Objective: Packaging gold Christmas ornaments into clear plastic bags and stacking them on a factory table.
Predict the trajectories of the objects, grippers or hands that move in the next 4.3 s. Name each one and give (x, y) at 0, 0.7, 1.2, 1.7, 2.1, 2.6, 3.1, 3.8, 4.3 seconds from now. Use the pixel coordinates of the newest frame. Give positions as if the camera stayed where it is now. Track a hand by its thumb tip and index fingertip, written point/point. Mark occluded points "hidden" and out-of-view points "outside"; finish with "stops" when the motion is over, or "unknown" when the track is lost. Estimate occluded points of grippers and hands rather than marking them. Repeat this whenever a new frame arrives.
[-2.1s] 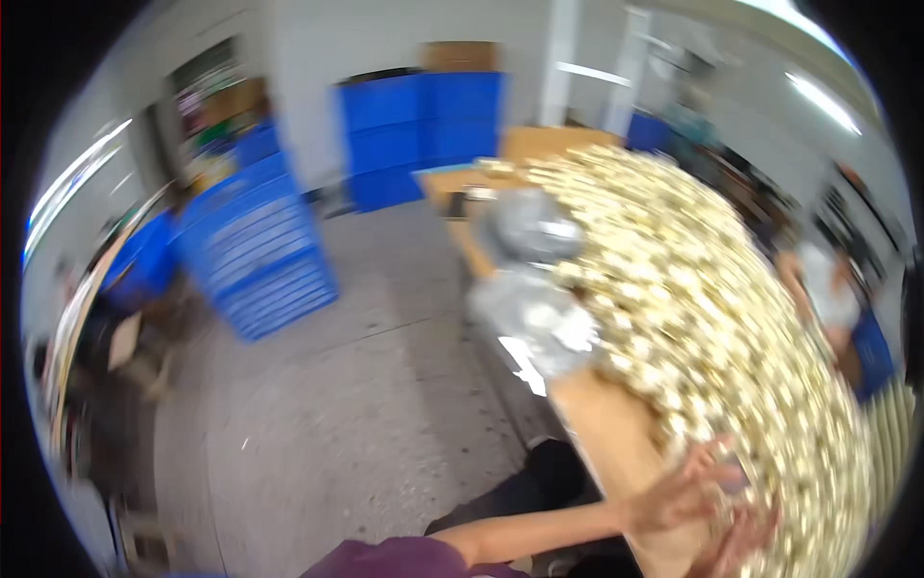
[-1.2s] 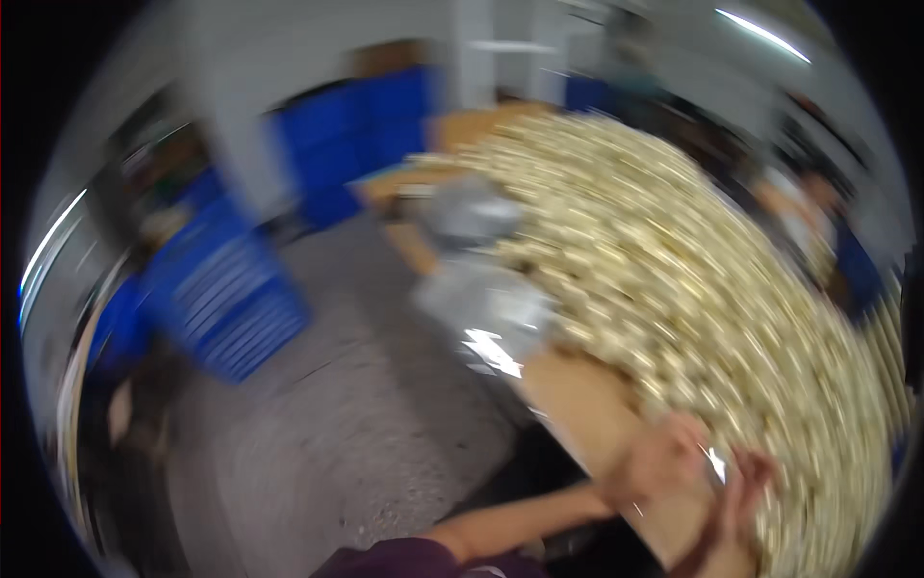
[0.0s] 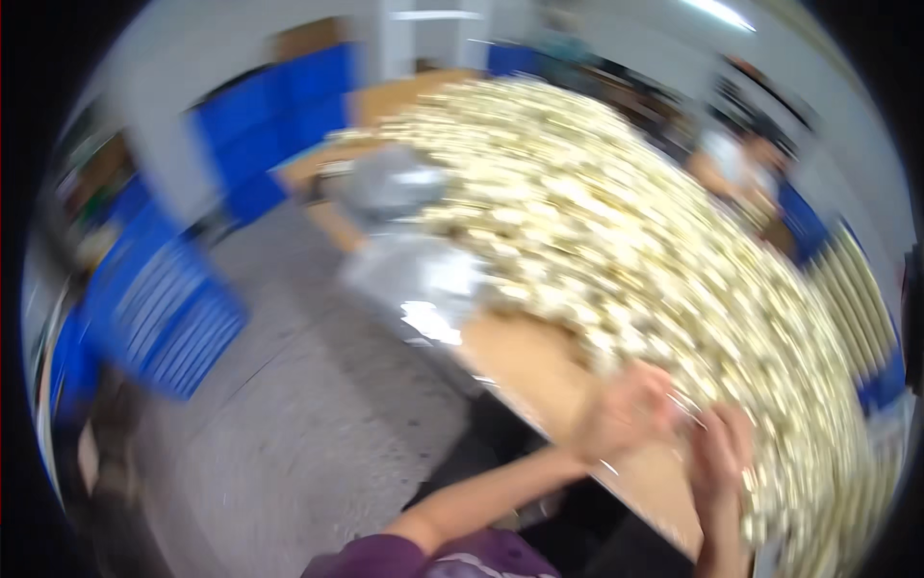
clear plastic box with white label: (671, 433) (677, 439) (665, 438) (649, 452) (659, 407) (628, 440) (630, 455) (640, 472) (642, 473)
gold ball ornament with ribbon: hidden hidden hidden hidden hidden (772, 398) (683, 504) (618, 436) (615, 434)
gold ball ornament with ribbon: hidden hidden hidden hidden hidden hidden (737, 474) (735, 476) (716, 492)
left hand: (674, 416)/(664, 409) (666, 428)/(671, 392) (672, 418)/(672, 411) (611, 476)/(639, 459) (593, 376)/(617, 329) (586, 407)/(593, 373) (597, 434)/(612, 400) (608, 477)/(626, 451) (605, 477)/(627, 449)
right hand: (701, 430)/(705, 417) (693, 436)/(701, 418) (693, 427)/(696, 422) (638, 486)/(656, 462) (694, 451)/(723, 418) (763, 418)/(787, 390) (663, 512)/(696, 486) (716, 487)/(725, 463) (697, 499)/(724, 476)

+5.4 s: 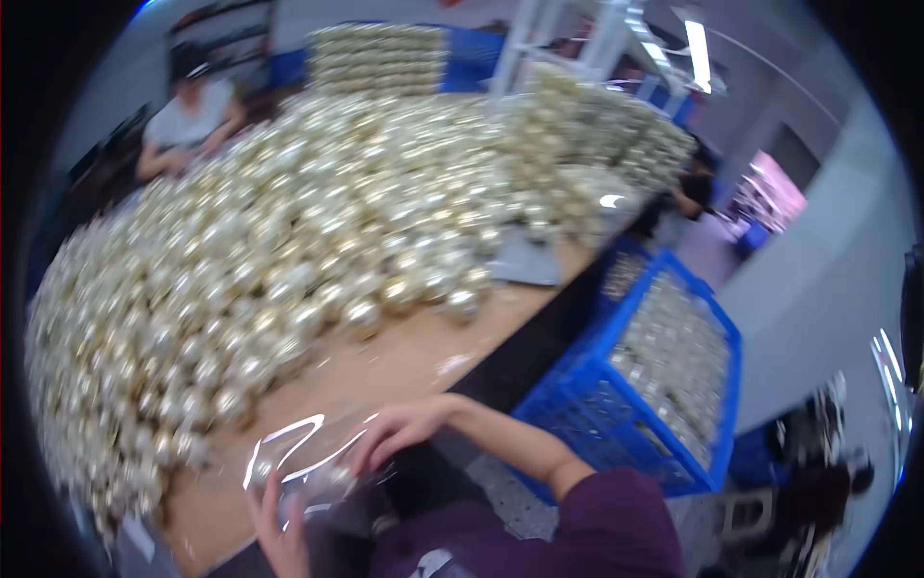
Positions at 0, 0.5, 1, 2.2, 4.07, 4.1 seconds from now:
clear plastic box with white label: (308, 462) (326, 447) (316, 455) (302, 464) (297, 456) (296, 456)
gold ball ornament with ribbon: hidden (275, 445) (266, 464) (248, 472) hidden hidden
gold ball ornament with ribbon: (333, 480) (296, 494) (288, 503) (262, 510) hidden hidden
left hand: (293, 503)/(275, 473) (331, 495)/(268, 451) (314, 508)/(250, 466) (322, 518)/(277, 478) (293, 481)/(265, 452) (294, 480)/(265, 451)
right hand: (378, 467)/(356, 472) (319, 483)/(302, 468) (323, 494)/(301, 477) (367, 376)/(360, 376) (290, 280)/(288, 254) (270, 273)/(271, 239)

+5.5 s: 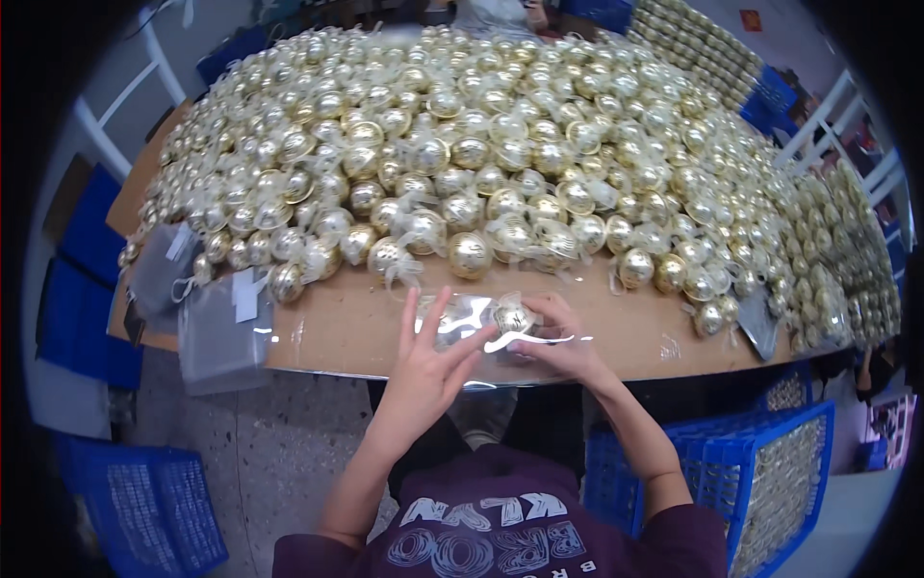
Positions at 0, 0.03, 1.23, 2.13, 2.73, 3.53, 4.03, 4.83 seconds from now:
gold ball ornament with ribbon: (452, 315) (451, 318) (431, 318) (424, 314) (420, 316) (425, 313) hidden hidden
gold ball ornament with ribbon: (511, 314) (508, 322) (475, 315) (472, 307) (473, 309) (472, 309) hidden hidden
gold ball ornament with ribbon: hidden hidden (459, 149) (605, 316) (585, 312) (480, 364) (477, 358) (471, 348)
gold ball ornament with ribbon: hidden hidden hidden hidden hidden hidden (722, 297) (656, 330)
right hand: (515, 352)/(516, 305) (513, 351)/(514, 304) (443, 176)/(460, 138) (602, 354)/(598, 278) (576, 335)/(595, 284) (501, 377)/(498, 349) (715, 299)/(722, 287) (655, 355)/(662, 303)

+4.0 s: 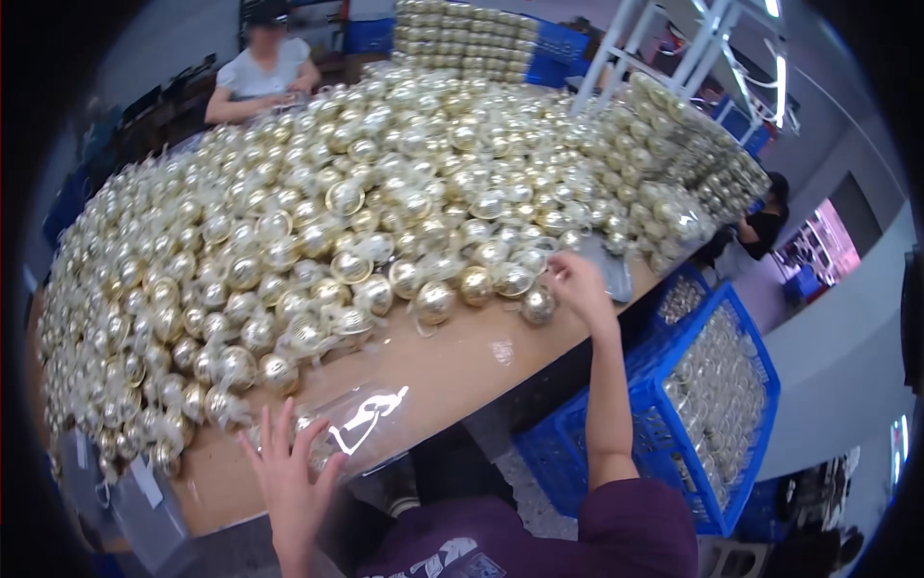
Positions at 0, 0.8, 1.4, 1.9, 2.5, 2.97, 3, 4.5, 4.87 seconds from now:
clear plastic box with white label: (346, 431) (342, 425) (332, 444) (336, 431) (337, 429) (337, 428) (335, 431) (329, 440) (326, 394)
gold ball ornament with ribbon: (556, 275) (490, 349) (396, 408) (337, 410) (339, 410) (341, 409) (338, 408) (345, 399) (301, 407)
gold ball ornament with ribbon: hidden hidden hidden hidden (620, 233) (480, 332) (464, 344) (382, 439) (358, 404)
left hand: (341, 462)/(323, 430) (342, 457)/(324, 426) (347, 458)/(327, 420) (338, 460)/(342, 424) unknown
right hand: (548, 280)/(552, 264) (502, 370)/(482, 322) (403, 438)/(387, 388) (424, 365)/(421, 346) (606, 241)/(627, 225) (486, 369)/(478, 298) (473, 379)/(461, 312) (404, 427)/(392, 398) (402, 420)/(415, 350)

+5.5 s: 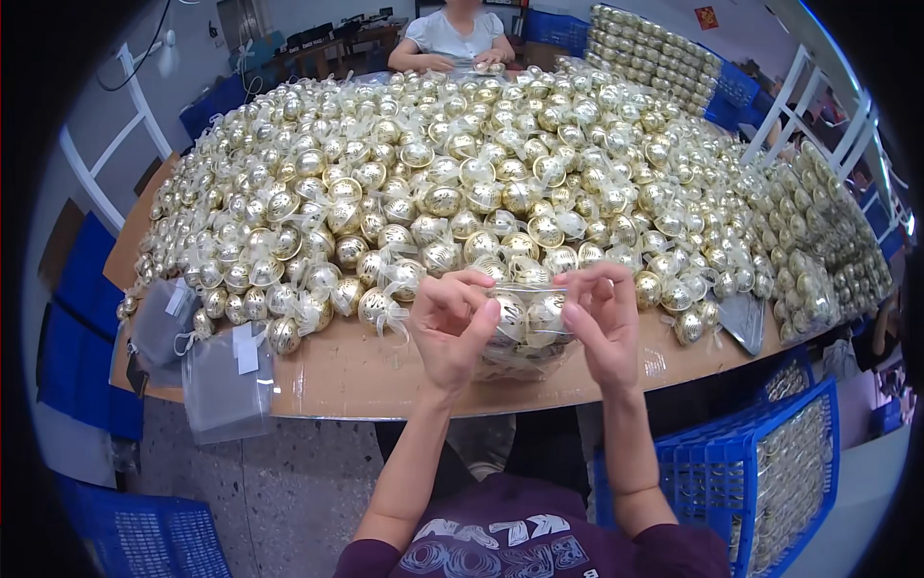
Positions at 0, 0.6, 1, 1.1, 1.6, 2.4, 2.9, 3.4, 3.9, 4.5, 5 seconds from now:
clear plastic box with white label: (523, 325) (516, 333) (524, 334) (520, 335) (512, 333) (828, 249) (829, 270) (816, 277) stops
clear plastic box with white label: hidden hidden hidden hidden hidden hidden hidden (296, 452) (388, 396) (447, 428) (510, 373)
left hand: (493, 308)/(467, 312) (498, 308)/(452, 302) (500, 306)/(469, 269) (508, 304)/(489, 258) (504, 363)/(504, 329) (695, 286)/(695, 241) (282, 448)/(253, 406) (247, 443)/(247, 421) (413, 449)/(409, 433) (490, 498)/(501, 431) (484, 369)/(467, 371)
right hand: (565, 313)/(578, 280) (534, 314)/(540, 302) (540, 304)/(545, 280) (541, 306)/(546, 293) (542, 335)/(549, 285) (817, 278)/(842, 261) (836, 289)/(842, 282) (389, 381)/(388, 402) (437, 370)/(431, 329) (492, 423)/(508, 375) (531, 393)/(545, 344)

